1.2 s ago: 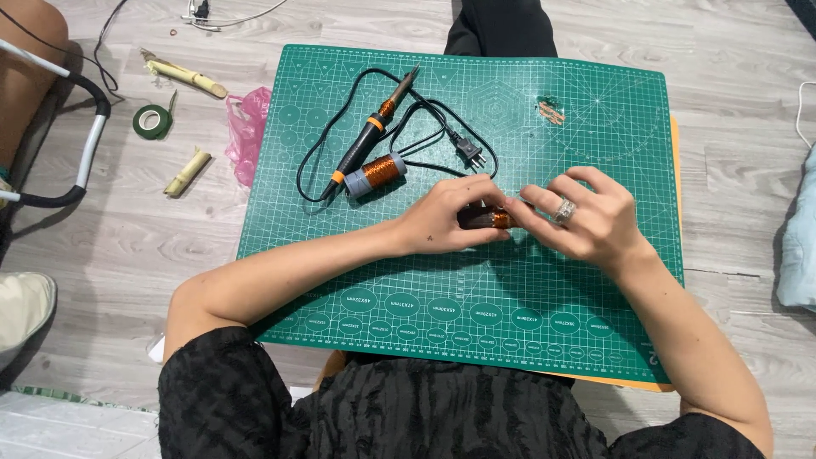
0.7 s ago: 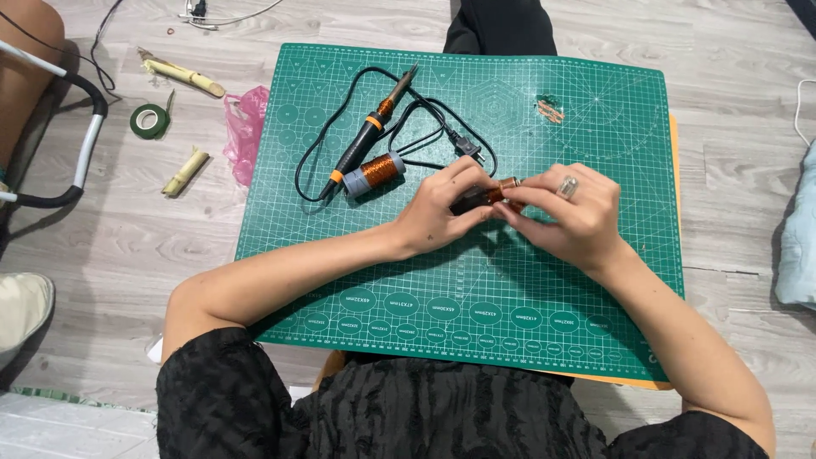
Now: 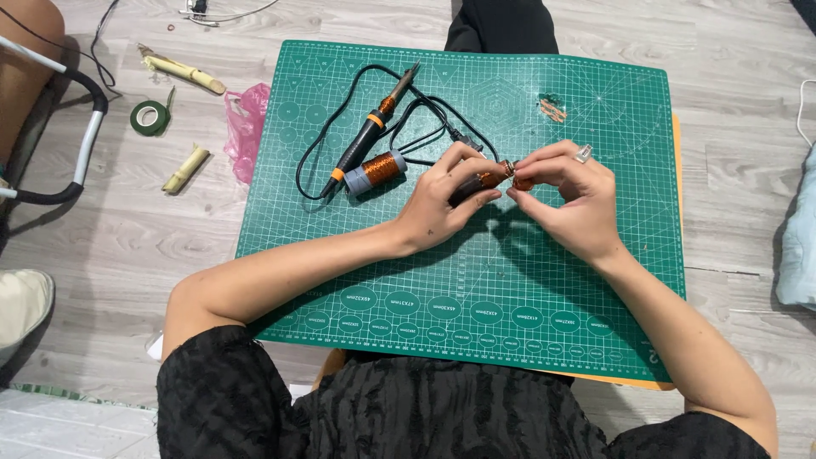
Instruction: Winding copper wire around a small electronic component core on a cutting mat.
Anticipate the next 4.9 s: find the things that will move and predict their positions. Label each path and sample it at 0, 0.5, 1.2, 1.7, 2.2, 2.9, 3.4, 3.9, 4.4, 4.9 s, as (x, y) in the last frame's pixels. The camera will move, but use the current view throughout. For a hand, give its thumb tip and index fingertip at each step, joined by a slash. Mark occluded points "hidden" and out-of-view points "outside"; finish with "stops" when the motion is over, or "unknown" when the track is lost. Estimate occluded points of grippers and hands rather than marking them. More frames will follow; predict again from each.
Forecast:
dark cylindrical core with copper-wound tip: (478, 184) (479, 183) (479, 187) (482, 187) (479, 183) (476, 179) (468, 170) (467, 168) (473, 177) (468, 167)
small copper wire coil: (522, 182) (520, 179) hidden hidden hidden (537, 181) (536, 173) (537, 171) (542, 159) (533, 176)
left hand: (498, 189)/(507, 168) (498, 189)/(506, 169) (500, 192)/(510, 177) (497, 191)/(512, 180) (493, 184)/(505, 178) (490, 181)/(497, 177) (484, 172)/(492, 167) (483, 171)/(490, 168) (487, 179)/(496, 174) (483, 169)/(492, 162)
right hand: (509, 184)/(516, 171) (507, 182)/(517, 165) (514, 196)/(510, 201) (531, 192)/(506, 196) (520, 198)/(501, 201) (518, 177)/(526, 167) (523, 181)/(536, 162) (528, 168)/(534, 159) (533, 162)/(547, 155) (525, 184)/(539, 177)

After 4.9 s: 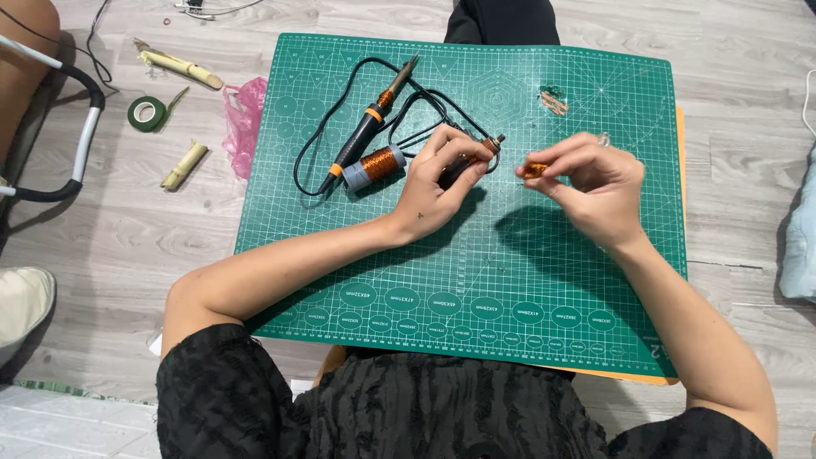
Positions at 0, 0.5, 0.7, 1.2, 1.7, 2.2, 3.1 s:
dark cylindrical core with copper-wound tip: (468, 161) (463, 158) (466, 160) (467, 161) (465, 153) (469, 161) (491, 211)
small copper wire coil: (534, 170) (520, 177) (535, 160) (578, 139) (531, 230) (514, 251) hidden
left hand: (484, 163)/(493, 156) (479, 158)/(487, 154) (482, 162)/(490, 158) (485, 163)/(494, 154) (477, 153)/(492, 142) (486, 165)/(489, 158) (502, 218)/(521, 217)
right hand: (526, 178)/(541, 171) (513, 180)/(514, 168) (528, 166)/(535, 149) (589, 140)/(587, 114) (539, 233)/(531, 224) (519, 255)/(505, 246) (517, 163)/(522, 156)

